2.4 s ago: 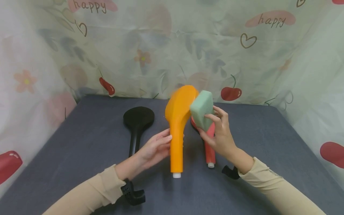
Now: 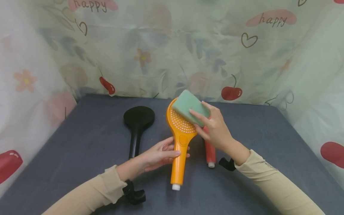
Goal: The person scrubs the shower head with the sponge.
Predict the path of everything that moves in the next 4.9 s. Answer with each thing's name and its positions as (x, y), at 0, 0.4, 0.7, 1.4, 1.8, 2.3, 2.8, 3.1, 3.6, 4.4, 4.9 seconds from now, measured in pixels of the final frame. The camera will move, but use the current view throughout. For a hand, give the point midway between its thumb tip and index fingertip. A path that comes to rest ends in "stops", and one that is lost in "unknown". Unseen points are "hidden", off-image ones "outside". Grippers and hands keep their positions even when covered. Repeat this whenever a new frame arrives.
orange shower head: (183, 134) (184, 135) (182, 136) (183, 136) (183, 134) (183, 135) (182, 132) (181, 131) (183, 134) (179, 135) (179, 140)
green sponge: (190, 107) (186, 109) (182, 114) (183, 116) (194, 109) (190, 116) (202, 109) (199, 114) (190, 117) (186, 122) (189, 128)
left hand: (183, 143) (185, 144) (184, 143) (185, 144) (184, 143) (183, 143) (182, 142) (182, 140) (182, 142) (182, 139) (176, 131)
right hand: (192, 119) (188, 120) (185, 124) (186, 127) (195, 119) (192, 127) (202, 121) (201, 125) (192, 127) (191, 133) (192, 138)

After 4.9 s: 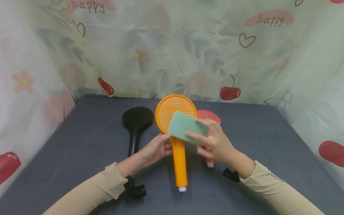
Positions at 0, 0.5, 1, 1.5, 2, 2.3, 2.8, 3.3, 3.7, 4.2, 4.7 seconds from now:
orange shower head: (177, 140) (176, 139) (172, 128) (170, 125) (173, 121) (171, 126) (173, 122) (167, 124) stops
green sponge: (187, 128) (187, 128) (193, 126) (193, 139) (186, 136) (184, 151) (183, 137) (178, 159) (176, 149) (176, 157) (180, 143)
left hand: (175, 131) (170, 126) (165, 121) (162, 119) (167, 123) (164, 120) (165, 122) (159, 118) stops
right hand: (191, 138) (191, 138) (197, 136) (199, 146) (193, 143) (194, 153) (190, 145) (187, 162) (181, 158) (183, 163) (185, 152)

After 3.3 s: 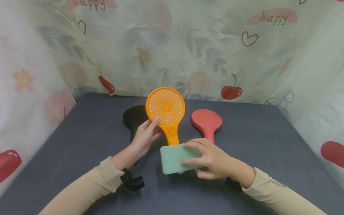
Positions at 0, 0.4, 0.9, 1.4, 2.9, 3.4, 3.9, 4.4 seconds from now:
green sponge: (179, 158) (177, 148) (178, 157) (182, 142) (181, 145) (181, 154) (181, 141) (182, 159)
right hand: (188, 162) (182, 158) (184, 163) (186, 152) (186, 153) (187, 161) (186, 151) (188, 165)

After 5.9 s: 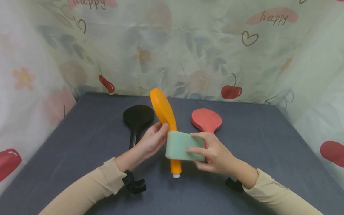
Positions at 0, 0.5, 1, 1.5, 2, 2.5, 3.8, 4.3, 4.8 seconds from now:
orange shower head: (170, 122) (172, 123) (171, 123) (171, 122) (173, 122) (173, 120) (168, 114) stops
green sponge: (184, 146) (184, 144) (181, 156) (182, 146) (182, 148) (181, 147) (184, 141) stops
left hand: (171, 122) (170, 123) (168, 120) (168, 120) (168, 121) (167, 120) (163, 115) stops
right hand: (190, 154) (189, 152) (187, 163) (187, 154) (187, 157) (187, 154) (187, 149) (187, 145) (185, 139)

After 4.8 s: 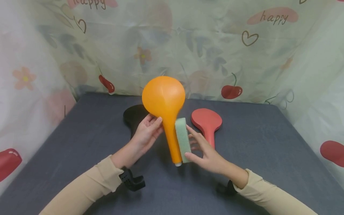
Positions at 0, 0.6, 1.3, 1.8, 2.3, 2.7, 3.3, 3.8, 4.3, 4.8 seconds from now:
orange shower head: (168, 113) (164, 107) (158, 107) (156, 109) (153, 108) (154, 106) (153, 105) (167, 120) (175, 125) (175, 126)
green sponge: (183, 140) (185, 144) (189, 138) (176, 149) (187, 139) (194, 141) (200, 133) (213, 121) (219, 118) (223, 117)
left hand: (162, 114) (159, 109) (153, 107) (151, 109) (148, 107) (149, 106) (150, 106) (162, 117) (171, 122) (172, 122)
right hand: (186, 139) (187, 141) (190, 137) (179, 156) (189, 145) (193, 140) (202, 132) (214, 122) (219, 119) (223, 118)

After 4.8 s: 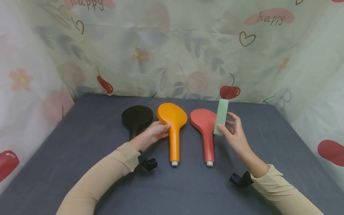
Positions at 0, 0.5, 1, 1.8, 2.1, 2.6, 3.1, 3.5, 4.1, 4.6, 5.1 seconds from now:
green sponge: (221, 117) (221, 117) (224, 117) (238, 113) (239, 113) (239, 114) (239, 112) (233, 106) (200, 103) (177, 123) (201, 100)
coral red shower head: (206, 130) (206, 130) (206, 130) (206, 130) (206, 130) (205, 129) (206, 127) (197, 117) (180, 116) (184, 105) (178, 119)
left hand: (170, 123) (169, 124) (165, 124) (189, 124) (200, 131) (205, 137) (206, 135) (197, 127) (181, 128) (179, 136) (177, 134)
right hand: (221, 118) (222, 118) (224, 117) (238, 113) (240, 113) (240, 114) (239, 113) (232, 107) (201, 109) (181, 131) (200, 108)

